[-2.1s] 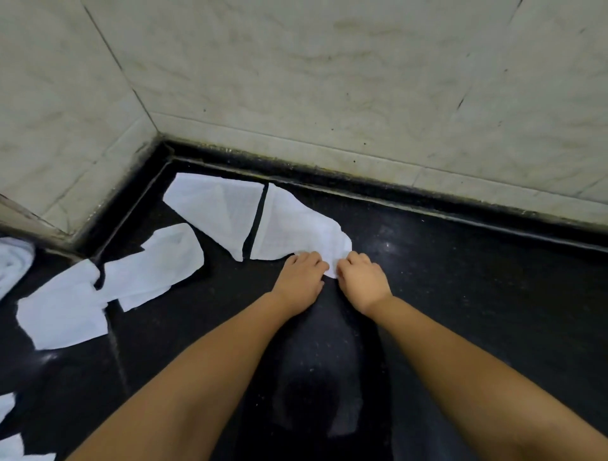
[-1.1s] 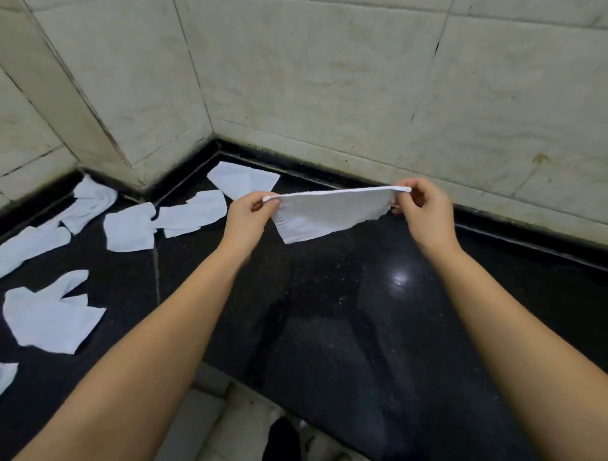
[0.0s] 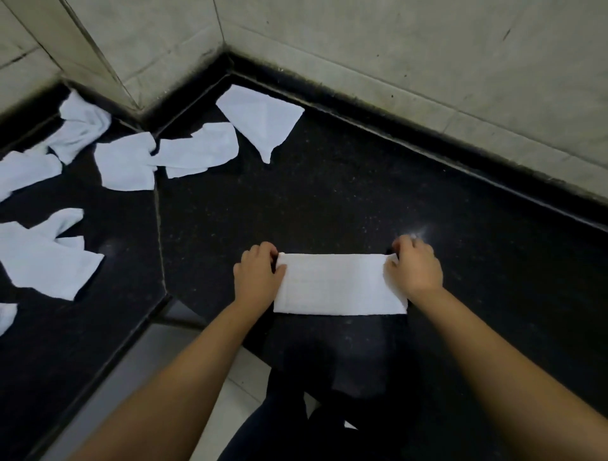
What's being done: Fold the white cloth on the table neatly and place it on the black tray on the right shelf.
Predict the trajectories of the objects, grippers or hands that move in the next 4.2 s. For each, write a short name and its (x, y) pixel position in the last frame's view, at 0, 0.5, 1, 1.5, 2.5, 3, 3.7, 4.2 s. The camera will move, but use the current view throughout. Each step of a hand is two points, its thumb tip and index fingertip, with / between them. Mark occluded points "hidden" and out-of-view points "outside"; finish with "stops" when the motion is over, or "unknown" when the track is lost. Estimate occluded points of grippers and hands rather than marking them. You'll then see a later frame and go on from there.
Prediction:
white cloth: (339, 284) (330, 294) (304, 204) (310, 295) (308, 260) (341, 277) outside hidden
left hand: (282, 259)/(277, 253) (283, 296)/(265, 281) (274, 166)/(277, 162) (287, 332)/(299, 332) (287, 243)/(266, 242) (309, 252)/(300, 239) outside outside
right hand: (394, 256)/(395, 246) (282, 263)/(282, 256) (345, 152)/(343, 150) (342, 338)/(339, 336) (329, 244)/(343, 244) (361, 259)/(360, 260) outside unknown

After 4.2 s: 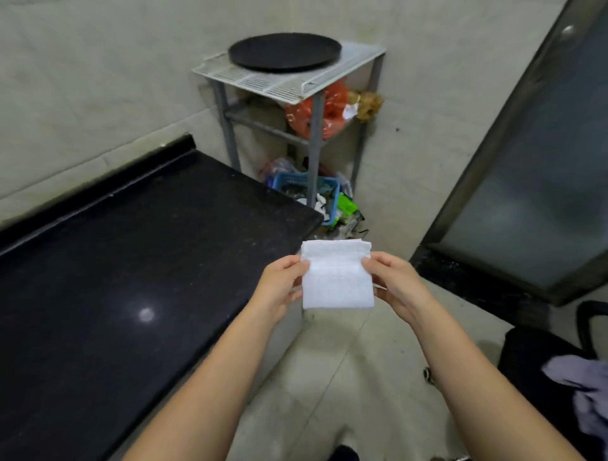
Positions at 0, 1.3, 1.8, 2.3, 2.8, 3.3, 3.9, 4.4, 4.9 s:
white cloth: (337, 275) (302, 25) (297, 38) (308, 31) hidden hidden hidden hidden hidden
left hand: (308, 264)/(314, 262) (273, 42)/(274, 40) (268, 54)/(260, 53) (213, 123)/(208, 125) (160, 403)/(157, 403) outside outside outside outside
right hand: (361, 260)/(354, 259) (295, 33)/(294, 36) (287, 47)/(284, 43) (225, 99)/(216, 104) (166, 343)/(162, 351) outside outside outside outside

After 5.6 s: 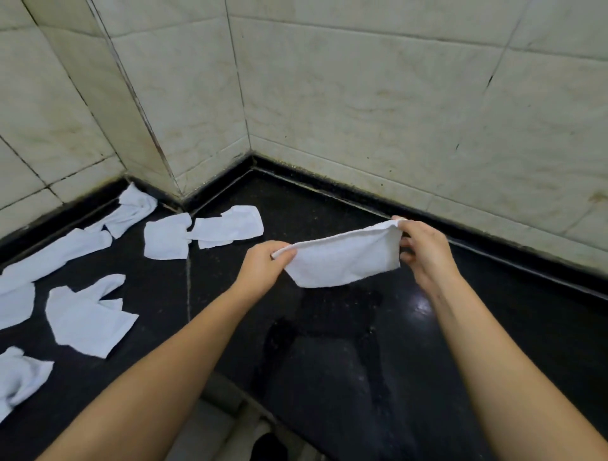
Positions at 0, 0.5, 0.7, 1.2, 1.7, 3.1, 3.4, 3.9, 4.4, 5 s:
white cloth: (342, 257) (329, 297) (325, 341) (323, 328) (330, 322) (299, 307) (299, 302) (298, 304) (331, 323) outside
left hand: (291, 250)/(298, 252) (275, 307)/(280, 310) (274, 360)/(266, 373) (270, 307)/(269, 312) (281, 337)/(255, 311) (276, 300)/(268, 312) (274, 282)/(270, 288) (279, 297)/(269, 292) (312, 327)/(315, 319) outside
right hand: (396, 222)/(391, 227) (389, 301)/(383, 298) (387, 362)/(387, 364) (367, 300)/(364, 304) (270, 309)/(270, 298) (318, 299)/(317, 296) (312, 278)/(313, 278) (319, 295)/(325, 295) (351, 319)/(349, 310) outside

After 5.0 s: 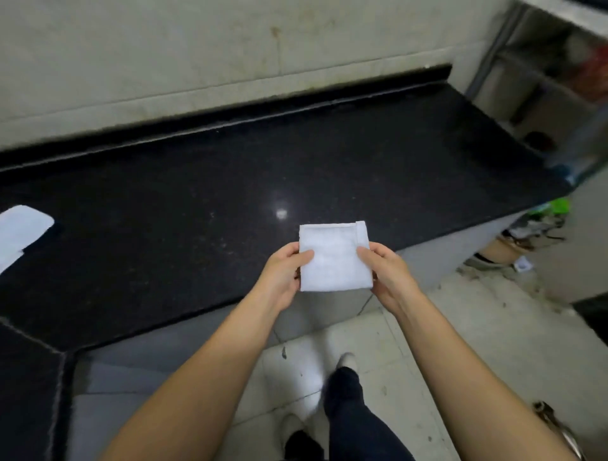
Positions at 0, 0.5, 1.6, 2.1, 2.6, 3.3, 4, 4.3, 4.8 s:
white cloth: (334, 257) (598, 258) outside outside outside hidden hidden hidden hidden
left hand: (312, 255)/(316, 248) (567, 244)/(573, 240) outside outside outside (483, 275)/(463, 277) (182, 379)/(178, 378) (30, 423)/(37, 417) outside
right hand: (358, 250)/(353, 247) outside outside outside outside (476, 214)/(457, 215) (215, 303)/(206, 304) (71, 354)/(71, 353) outside

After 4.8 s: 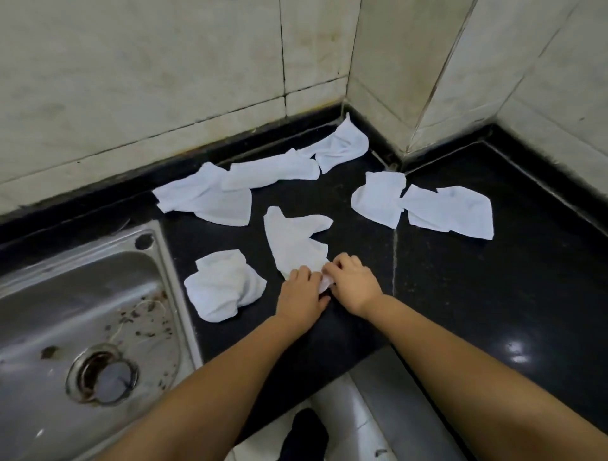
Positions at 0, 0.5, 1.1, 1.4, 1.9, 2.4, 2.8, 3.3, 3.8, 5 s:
white cloth: (297, 244) (393, 244) outside (536, 369) (489, 358) (484, 361) (486, 362) outside (560, 350) (514, 356)
left hand: (327, 292)/(318, 272) (371, 230)/(381, 226) (527, 230)/(525, 233) (464, 356)/(469, 363) (434, 312)/(433, 315) (518, 334)/(544, 330) (550, 354)/(552, 356) outside (528, 363)/(529, 363) (504, 329)/(492, 311)
right hand: (333, 281)/(327, 268) (441, 227)/(442, 232) outside outside (573, 357)/(564, 359) (558, 379)/(566, 381) (578, 388)/(585, 394) outside (594, 408)/(593, 406) (554, 362)/(557, 362)

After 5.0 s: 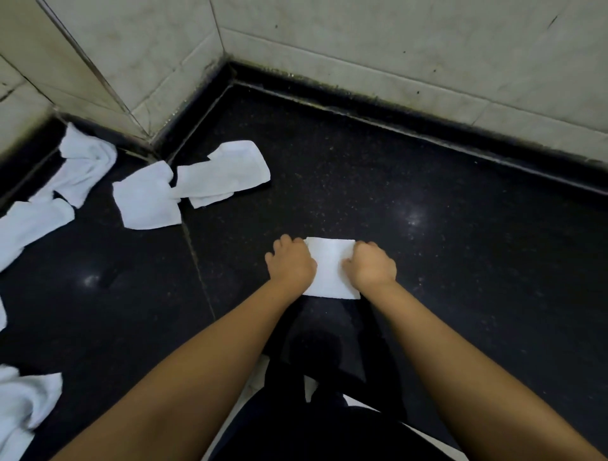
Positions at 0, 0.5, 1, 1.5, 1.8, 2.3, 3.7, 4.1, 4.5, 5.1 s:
white cloth: (332, 268) (389, 278) outside outside outside hidden hidden hidden hidden hidden
left hand: (308, 254)/(298, 243) (367, 279)/(371, 272) outside outside unknown
right hand: (350, 256)/(357, 252) (425, 285)/(417, 278) outside outside unknown

